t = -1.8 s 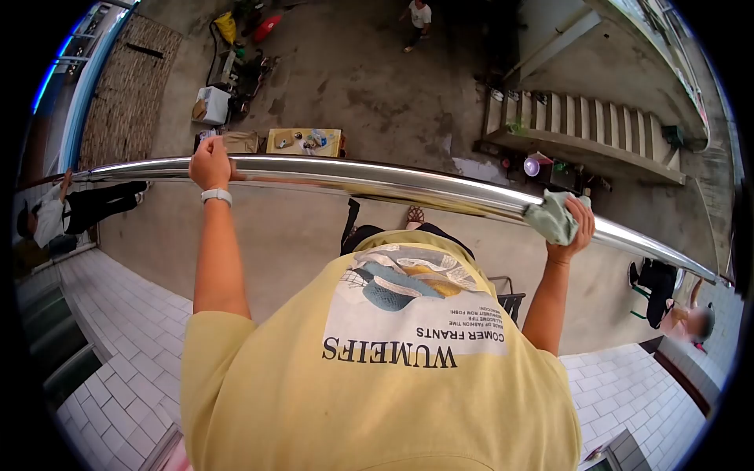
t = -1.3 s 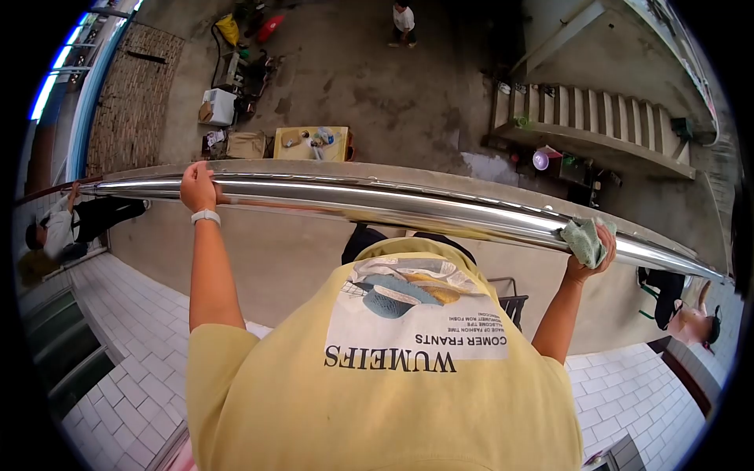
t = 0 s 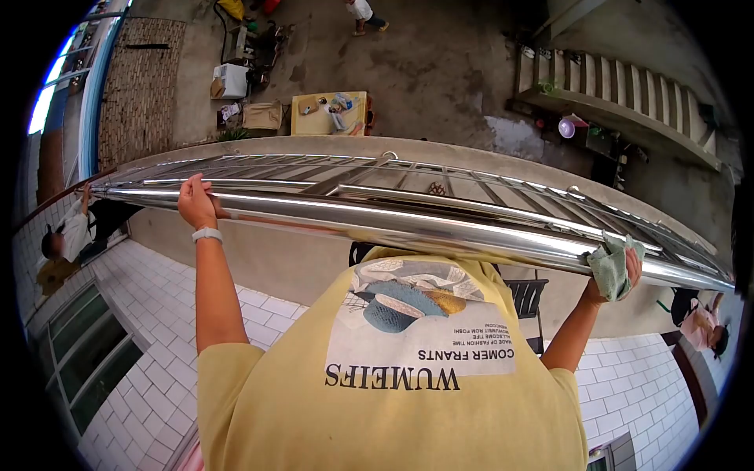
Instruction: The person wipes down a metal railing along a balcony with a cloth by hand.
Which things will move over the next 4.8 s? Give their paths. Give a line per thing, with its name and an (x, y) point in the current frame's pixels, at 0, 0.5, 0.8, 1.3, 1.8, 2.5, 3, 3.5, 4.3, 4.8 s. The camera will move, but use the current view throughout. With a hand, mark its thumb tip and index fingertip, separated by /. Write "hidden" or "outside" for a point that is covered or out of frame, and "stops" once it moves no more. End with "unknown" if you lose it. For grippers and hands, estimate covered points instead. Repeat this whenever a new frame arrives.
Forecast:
pale green cloth: (611, 267) (612, 267) (612, 267) (612, 266) (613, 266) (613, 265) (613, 266) (614, 266) (617, 260) (622, 254)
right hand: (608, 245)/(622, 248) (609, 243)/(623, 249) (609, 244)/(623, 249) (609, 244)/(625, 249) (610, 245)/(623, 248) (611, 247)/(624, 248) (610, 247)/(625, 248) (612, 249)/(626, 248) (618, 254)/(628, 249) (624, 257)/(632, 246)

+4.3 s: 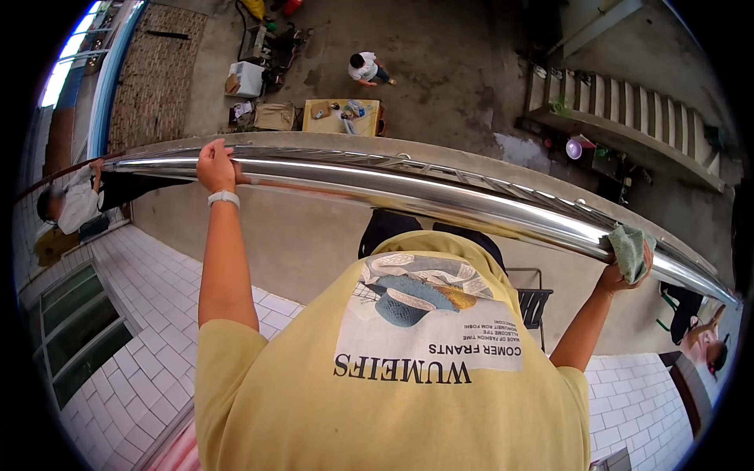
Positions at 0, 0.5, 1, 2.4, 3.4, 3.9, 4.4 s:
pale green cloth: (629, 251) (634, 247) (633, 248) (632, 251) (631, 252) (631, 252) (567, 222)
right hand: (631, 244)/(639, 240) (635, 249)/(642, 240) (635, 252)/(644, 241) (634, 250)/(642, 241) (632, 249)/(641, 241) (633, 250)/(642, 241) (577, 229)/(586, 212)

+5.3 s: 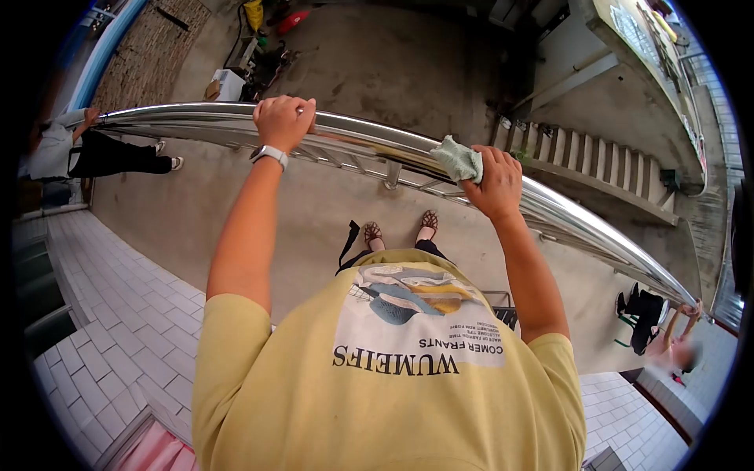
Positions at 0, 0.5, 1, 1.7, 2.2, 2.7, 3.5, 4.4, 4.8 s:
pale green cloth: (458, 160) (475, 144) (474, 143) (411, 146) (461, 157) (514, 168) (513, 168) (379, 140) (426, 160)
left hand: (314, 100)/(306, 106) (314, 100)/(304, 110) (319, 122)/(312, 103) (312, 139)/(314, 103) stops
right hand: (466, 172)/(477, 148) (477, 154)/(487, 152) (475, 151)/(486, 145) (417, 161)/(420, 127) (460, 167)/(465, 142) (514, 174)/(522, 162) (511, 171)/(521, 163) (390, 154)/(394, 121) (442, 172)/(439, 138)

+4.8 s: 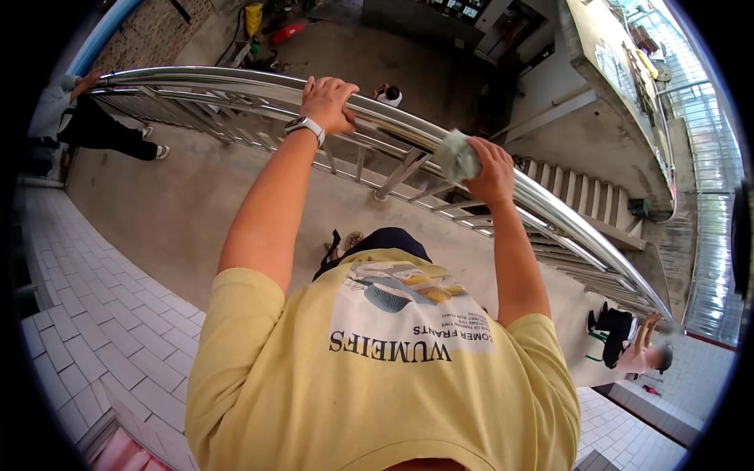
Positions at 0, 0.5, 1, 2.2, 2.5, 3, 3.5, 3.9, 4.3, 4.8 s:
pale green cloth: (456, 157) (508, 186) (509, 185) (494, 176) (488, 172) (497, 180) (515, 189) (514, 188) (496, 179) (490, 175)
right hand: (467, 169)/(471, 137) (514, 193)/(522, 165) (512, 194)/(520, 166) (496, 185)/(508, 155) (491, 181)/(503, 153) (504, 187)/(511, 158) (522, 195)/(528, 170) (520, 194)/(529, 169) (507, 188)/(516, 160) (504, 181)/(507, 156)

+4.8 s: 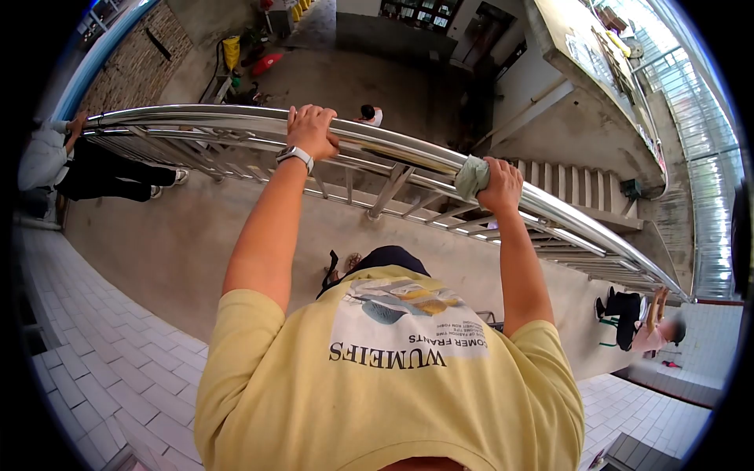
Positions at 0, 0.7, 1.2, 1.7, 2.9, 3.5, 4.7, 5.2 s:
pale green cloth: (472, 178) (516, 194) (514, 194) (515, 194) (399, 154) (457, 167) (504, 163) (506, 167)
right hand: (487, 181)/(487, 157) (521, 206)/(531, 178) (521, 202)/(532, 178) (521, 203)/(531, 177) (415, 161)/(413, 131) (468, 172)/(468, 151) (514, 170)/(518, 169) (514, 176)/(520, 171)

